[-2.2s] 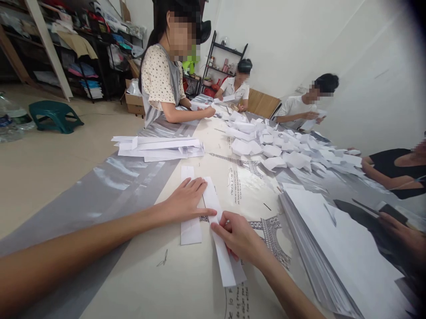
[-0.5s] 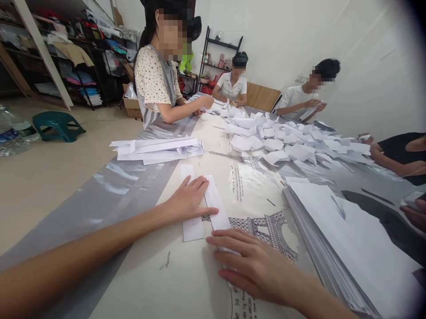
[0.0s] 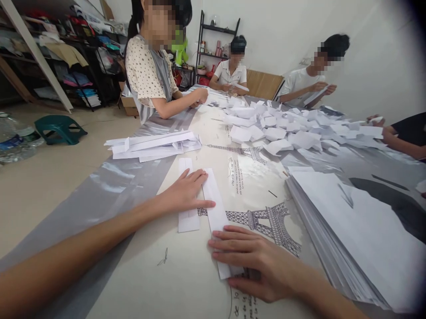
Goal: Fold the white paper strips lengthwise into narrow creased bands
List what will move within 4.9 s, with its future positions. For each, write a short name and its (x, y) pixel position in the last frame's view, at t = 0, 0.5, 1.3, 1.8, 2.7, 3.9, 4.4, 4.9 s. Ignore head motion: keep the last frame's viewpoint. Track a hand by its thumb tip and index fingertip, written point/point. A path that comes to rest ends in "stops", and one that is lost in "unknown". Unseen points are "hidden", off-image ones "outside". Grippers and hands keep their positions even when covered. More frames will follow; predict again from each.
left hand: (216, 205)/(212, 178) (216, 205)/(212, 178) (215, 206)/(211, 178) (216, 205)/(212, 177) (214, 194)/(211, 182) (218, 200)/(210, 182) (217, 210)/(212, 181) (217, 210)/(212, 181)
right hand: (230, 288)/(209, 258) (229, 286)/(213, 268) (235, 284)/(224, 282) (233, 281)/(226, 276) (233, 275)/(227, 282) (225, 237)/(213, 230) (225, 234)/(212, 231) (227, 239)/(212, 231)

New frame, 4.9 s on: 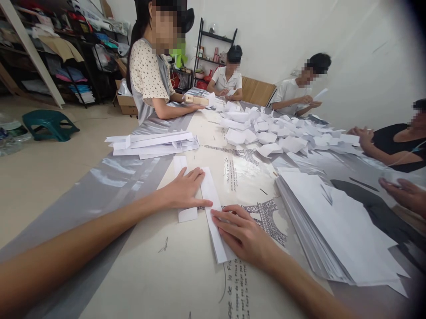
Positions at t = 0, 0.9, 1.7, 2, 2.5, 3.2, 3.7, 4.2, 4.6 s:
white paper strip: (214, 211) (214, 211) (214, 212) (216, 213) (216, 212) (223, 203) (219, 203) stops
white paper strip with center seam: (184, 188) (184, 188) (184, 188) (184, 188) (182, 197) stops
left hand: (214, 204)/(209, 179) (213, 204)/(209, 176) (210, 186)/(204, 179) (210, 188)/(205, 181) (211, 203)/(213, 191) (204, 191)/(200, 189) (203, 189)/(203, 198) (193, 178)/(189, 190) (195, 189)/(191, 192)
right hand: (223, 229)/(209, 222) (231, 252)/(219, 251) unknown

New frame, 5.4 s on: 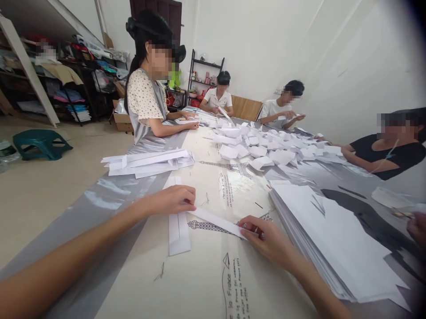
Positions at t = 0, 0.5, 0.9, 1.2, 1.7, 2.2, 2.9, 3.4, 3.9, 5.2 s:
white paper strip: (214, 219) (216, 221) (209, 218) (207, 215) (206, 215) (206, 216) (206, 216) (205, 215) (205, 215) (213, 218)
left hand: (195, 207)/(186, 212) (195, 206)/(188, 210) (195, 206)/(189, 210) (195, 206)/(189, 209) (183, 202)/(177, 204) (177, 200)/(176, 200) (181, 203)/(175, 209) (174, 204)/(172, 215) (182, 222)/(193, 212) (198, 216)/(188, 219)
right hand: (243, 229)/(240, 233) (245, 231)/(240, 232) (236, 236)/(203, 222) (224, 240)/(206, 218) (216, 242)/(204, 216) (216, 242)/(205, 217) (216, 242)/(205, 217) (217, 240)/(205, 219) (217, 236)/(205, 219) (227, 223)/(237, 232)

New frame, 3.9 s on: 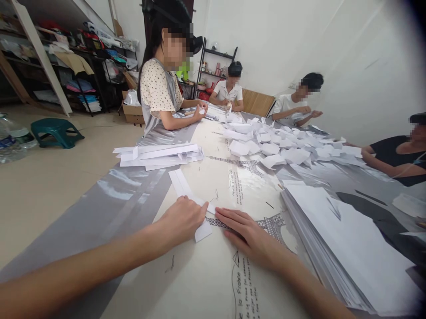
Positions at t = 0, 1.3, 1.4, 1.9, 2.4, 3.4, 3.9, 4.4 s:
white paper strip: (214, 210) (222, 214) stops
white paper strip with center seam: (188, 205) (188, 205) (188, 205) (188, 205) (188, 205) (192, 216) stops
left hand: (191, 216)/(202, 207) (207, 211)/(196, 213) (210, 211)/(197, 214) (213, 211)/(199, 215) (212, 209)/(200, 213) (212, 218)/(231, 220) (209, 218)/(235, 222) (211, 220)/(235, 221)
right hand: (227, 232)/(214, 214) (237, 220)/(247, 230) (237, 220)/(247, 230) (243, 221)/(248, 229) (250, 223)/(253, 230) (250, 222)/(256, 229) (258, 222)/(250, 217) (252, 231)/(239, 231)

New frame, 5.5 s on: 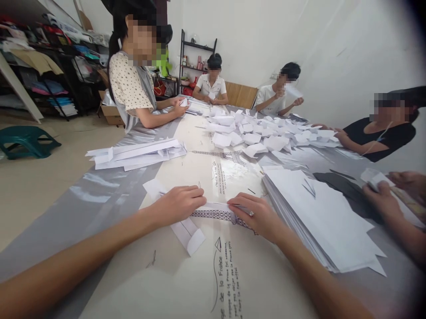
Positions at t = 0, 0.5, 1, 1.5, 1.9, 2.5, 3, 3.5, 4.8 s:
white paper strip: (208, 206) (200, 217) (200, 220) (192, 219) (188, 218) (189, 223) (197, 223) (204, 217) (207, 215)
white paper strip with center seam: (173, 215) (166, 224) stops
left hand: (196, 197)/(194, 209) (206, 211)/(192, 219) (208, 216)/(192, 223) (208, 216)/(192, 222) (207, 214)/(189, 220) (208, 215)/(195, 222) (206, 219)/(192, 227) (205, 216)/(189, 227) (200, 210)/(192, 221)
right hand: (232, 207)/(227, 208) (222, 212)/(220, 219) (220, 213)/(220, 221) (220, 214)/(217, 219) (221, 214)/(218, 220) (219, 216)/(219, 224) (218, 219)/(220, 230) (219, 218)/(220, 229) (222, 217)/(227, 230)

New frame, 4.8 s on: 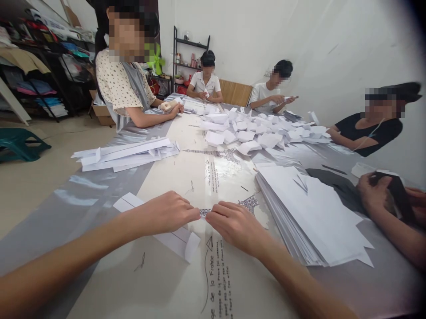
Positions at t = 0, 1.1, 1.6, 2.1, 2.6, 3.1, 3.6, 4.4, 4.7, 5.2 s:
white paper strip: (198, 215) (199, 210) (201, 209) (202, 213) (199, 226) (197, 229) (193, 215) (184, 216) (178, 210) (177, 204)
left hand: (191, 210)/(183, 222) (183, 202)/(175, 212) (187, 200)/(177, 209) (186, 199)/(179, 207) (185, 216)/(179, 225) (185, 222)/(175, 230) (175, 202)/(165, 210) (173, 208)/(164, 216) (170, 205)/(160, 213) (164, 200)/(157, 208)
right hand: (213, 216)/(218, 230) (217, 212)/(222, 225) (218, 213)/(229, 228) (215, 218)/(232, 229) (206, 229)/(225, 237) (205, 231)/(221, 241) (213, 218)/(231, 227) (214, 219)/(229, 230) (218, 212)/(228, 223) (221, 205)/(232, 218)

